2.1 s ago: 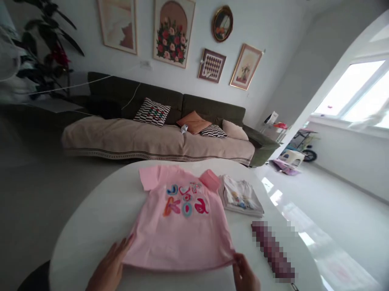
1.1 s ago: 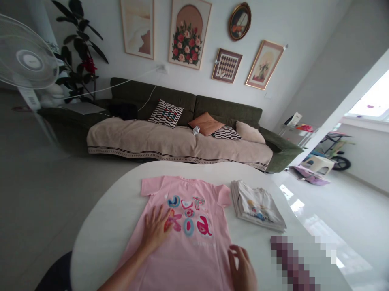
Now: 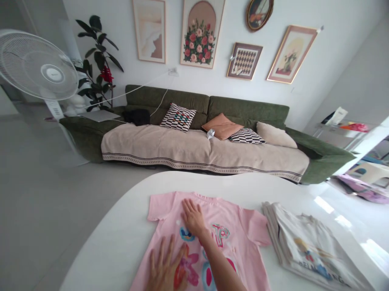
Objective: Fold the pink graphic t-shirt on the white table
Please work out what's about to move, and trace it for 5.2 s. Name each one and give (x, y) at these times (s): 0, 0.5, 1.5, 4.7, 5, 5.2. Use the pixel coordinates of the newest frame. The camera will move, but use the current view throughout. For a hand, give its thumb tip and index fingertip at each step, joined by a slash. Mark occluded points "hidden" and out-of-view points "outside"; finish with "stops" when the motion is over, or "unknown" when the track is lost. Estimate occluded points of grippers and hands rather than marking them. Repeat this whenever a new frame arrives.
pink graphic t-shirt: (201, 255) (201, 255) (201, 255) (212, 273) (212, 270) (213, 267)
left hand: (179, 272)/(184, 246) (182, 269)/(184, 243) (185, 274)/(185, 245) (202, 214)/(200, 205) (192, 219)/(191, 208) (188, 219)/(191, 208)
right hand: (186, 210)/(187, 199) (187, 213)/(191, 202) outside unknown

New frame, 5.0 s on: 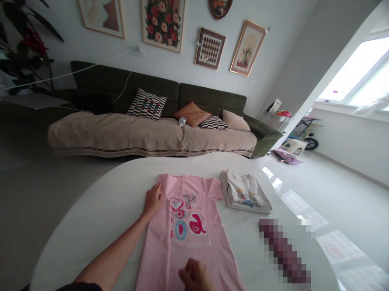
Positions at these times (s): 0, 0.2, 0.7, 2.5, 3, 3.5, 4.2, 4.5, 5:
pink graphic t-shirt: (187, 230) (186, 227) (185, 216) (186, 223) (188, 225) (185, 223) (178, 223) stops
right hand: (182, 253)/(184, 266) (186, 208)/(186, 212) (183, 190)/(182, 186) (143, 263)/(142, 237) (208, 206)/(209, 205) unknown

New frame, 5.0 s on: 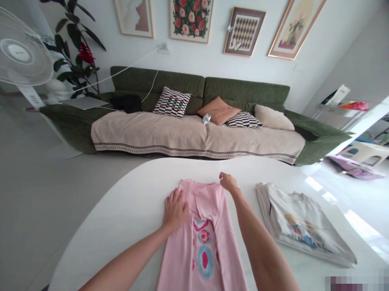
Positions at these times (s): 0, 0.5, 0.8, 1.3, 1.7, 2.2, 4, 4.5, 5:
pink graphic t-shirt: (202, 241) (200, 255) (200, 272) (198, 277) (199, 275) (196, 257) (201, 283) outside outside
left hand: (186, 202)/(183, 191) (187, 202)/(184, 191) (187, 200)/(185, 191) (207, 274)/(211, 249) outside/(216, 266) outside/(215, 266) outside unknown
right hand: (219, 181)/(221, 178) outside outside outside (212, 267)/(211, 269) unknown

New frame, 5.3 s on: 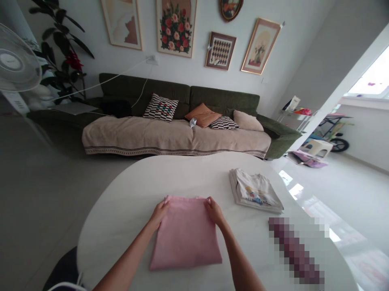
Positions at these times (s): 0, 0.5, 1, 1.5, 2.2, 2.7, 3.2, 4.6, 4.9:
pink graphic t-shirt: (187, 231) (187, 229) (189, 212) (187, 237) (176, 240) (174, 240) (183, 229) (179, 247) (179, 246)
left hand: (172, 202)/(173, 202) (169, 197)/(168, 195) (170, 186)/(169, 183) (152, 266)/(164, 263) (186, 243)/(174, 221) (187, 247)/(174, 222) (183, 219)/(184, 207) (164, 202)/(163, 200) (163, 204)/(162, 205)
right hand: (202, 203)/(203, 202) (205, 201)/(207, 198) (210, 185)/(211, 182) (223, 269)/(216, 269) (217, 235)/(210, 235) (230, 215)/(226, 215) (208, 246)/(208, 258) (203, 211)/(206, 208) (201, 206)/(203, 205)

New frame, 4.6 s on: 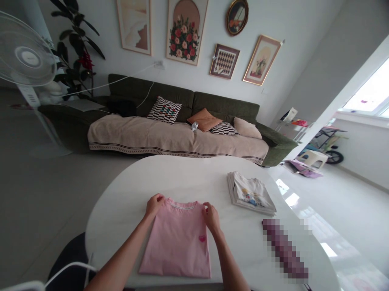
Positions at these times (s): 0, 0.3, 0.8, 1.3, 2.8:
pink graphic t-shirt: (178, 238) (178, 237) (178, 236) (177, 238) (207, 250)
left hand: (166, 196)/(165, 195) (165, 199)/(164, 199) (162, 197)/(162, 193) (173, 214)/(169, 201) (183, 247)/(185, 235)
right hand: (202, 207)/(204, 205) (200, 203)/(201, 202) (199, 205)/(199, 200) (190, 213)/(194, 201) (239, 253)/(230, 240)

